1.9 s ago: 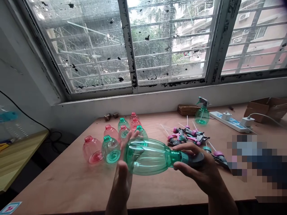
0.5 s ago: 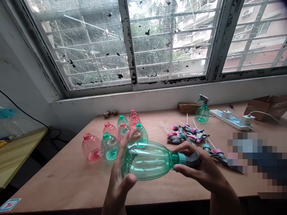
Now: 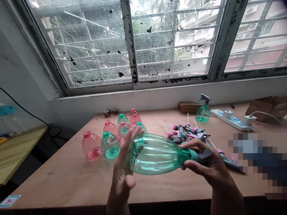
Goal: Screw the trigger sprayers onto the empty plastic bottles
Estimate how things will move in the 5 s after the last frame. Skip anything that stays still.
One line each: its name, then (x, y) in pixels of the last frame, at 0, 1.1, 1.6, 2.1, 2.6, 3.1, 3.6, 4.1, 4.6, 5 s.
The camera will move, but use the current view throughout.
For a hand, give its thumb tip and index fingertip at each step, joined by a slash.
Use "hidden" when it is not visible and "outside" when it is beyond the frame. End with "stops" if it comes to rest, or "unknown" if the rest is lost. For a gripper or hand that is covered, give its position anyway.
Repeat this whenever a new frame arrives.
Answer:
green translucent plastic bottle: (156, 154) (168, 140) (165, 138) (166, 136) (156, 144) (154, 146) (154, 142) (153, 145) (157, 139) (155, 142)
grey and teal trigger sprayer: (202, 156) (216, 152) (207, 149) (208, 149) (200, 152) (195, 150) (191, 149) (194, 149) stops
left hand: (134, 180)/(132, 133) (105, 191)/(112, 142) unknown
right hand: (181, 162)/(179, 151) (195, 150)/(193, 140) (190, 147)/(188, 139) (188, 145)/(187, 138) (183, 153)/(180, 144) (176, 149)/(176, 141) (173, 149)/(174, 144) (176, 151)/(176, 145) (176, 145)/(177, 140) (176, 148)/(176, 142)

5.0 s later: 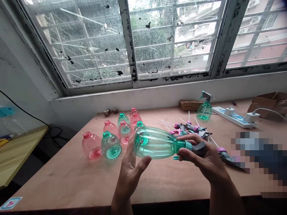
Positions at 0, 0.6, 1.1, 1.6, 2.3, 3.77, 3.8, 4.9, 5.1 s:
green translucent plastic bottle: (156, 143) (160, 137) (159, 137) (158, 142) (155, 142) (153, 140) (153, 140) (157, 136) (159, 139)
grey and teal trigger sprayer: (196, 148) (198, 146) (198, 147) (200, 151) (201, 151) (193, 151) (193, 150) (196, 148) (200, 149)
left hand: (148, 153)/(139, 131) (147, 154)/(139, 132) (149, 152)/(139, 135) (142, 159)/(133, 138) (145, 151)/(131, 134) (149, 156)/(132, 134) (149, 154)/(131, 134) (147, 149)/(135, 135) (149, 155)/(137, 138)
right hand: (178, 148)/(178, 141) (182, 143)/(181, 138) (179, 149)/(180, 141) (179, 153)/(179, 144) (177, 154)/(179, 143) (173, 154)/(175, 144) (173, 154)/(175, 144) (178, 151)/(180, 142) (182, 151)/(183, 142)

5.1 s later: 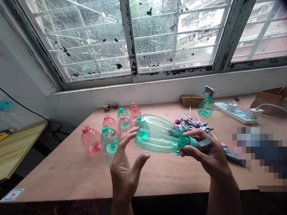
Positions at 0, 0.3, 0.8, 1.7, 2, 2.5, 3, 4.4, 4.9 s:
left hand: (148, 150)/(136, 133) (151, 148)/(135, 130) (149, 149)/(139, 133) (147, 146)/(136, 133) (154, 156)/(137, 131) (155, 155)/(138, 132) (155, 148)/(136, 128) (154, 157)/(133, 137) (151, 148)/(136, 130)

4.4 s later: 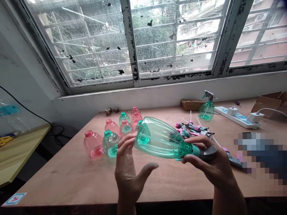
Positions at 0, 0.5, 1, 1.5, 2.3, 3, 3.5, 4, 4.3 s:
green translucent plastic bottle: (161, 139) (160, 139) (160, 139) (163, 139) (158, 141) (167, 145) (163, 141) (161, 138) (161, 138)
grey and teal trigger sprayer: (205, 153) (202, 149) (201, 150) (203, 150) (201, 153) (213, 149) (208, 150) (206, 153) (203, 150)
left hand: (156, 161)/(135, 141) (153, 153)/(138, 134) (152, 154)/(135, 140) (148, 154)/(139, 142) (147, 155)/(136, 136) (154, 170)/(143, 148) (154, 162)/(132, 138) (147, 155)/(137, 138) (146, 152)/(138, 137)
right hand: (183, 155)/(184, 145) (181, 150)/(183, 141) (182, 151)/(183, 142) (184, 152)/(185, 143) (179, 155)/(181, 145) (195, 148)/(192, 140) (189, 148)/(188, 142) (182, 153)/(185, 144) (184, 151)/(185, 142)

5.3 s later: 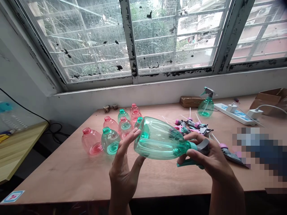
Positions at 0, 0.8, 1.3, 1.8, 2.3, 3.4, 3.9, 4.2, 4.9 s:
green translucent plastic bottle: (160, 139) (155, 139) (154, 135) (156, 137) (157, 138) (144, 131) (136, 134) (153, 124) (196, 98)
grey and teal trigger sprayer: (200, 149) (197, 151) (194, 146) (196, 147) (196, 146) (173, 143) (166, 143) (185, 133) (199, 85)
left hand: (145, 153)/(133, 135) (150, 157)/(132, 136) (146, 149)/(130, 134) (145, 150)/(127, 130) (146, 150)/(134, 131) (124, 144)/(130, 127) (130, 149)/(123, 133) (136, 148)/(132, 131) (171, 159)/(164, 142)
right hand: (186, 150)/(183, 144) (175, 158)/(177, 147) (172, 150)/(177, 139) (173, 152)/(178, 143) (176, 151)/(179, 140) (165, 148)/(159, 147) (164, 137)/(157, 147) (180, 143)/(174, 137) (193, 88)/(199, 87)

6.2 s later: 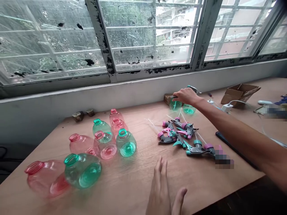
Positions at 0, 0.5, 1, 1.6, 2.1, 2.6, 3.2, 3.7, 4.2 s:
green translucent plastic bottle: (126, 143) (126, 143) (126, 143) (138, 151) (177, 162) (147, 165) (147, 175) (138, 187) (133, 190)
grey and teal trigger sprayer: (198, 150) (198, 150) (198, 150) (198, 150) (196, 150) (246, 149) (233, 149) (237, 150) (201, 150)
right hand: (175, 101)/(176, 98) (175, 95)/(176, 92) (165, 119)/(165, 109) (199, 132)/(190, 128) (192, 151)/(191, 148) (259, 159)/(235, 129) (247, 145)/(222, 150) (238, 151)/(230, 153) (201, 151)/(191, 149)

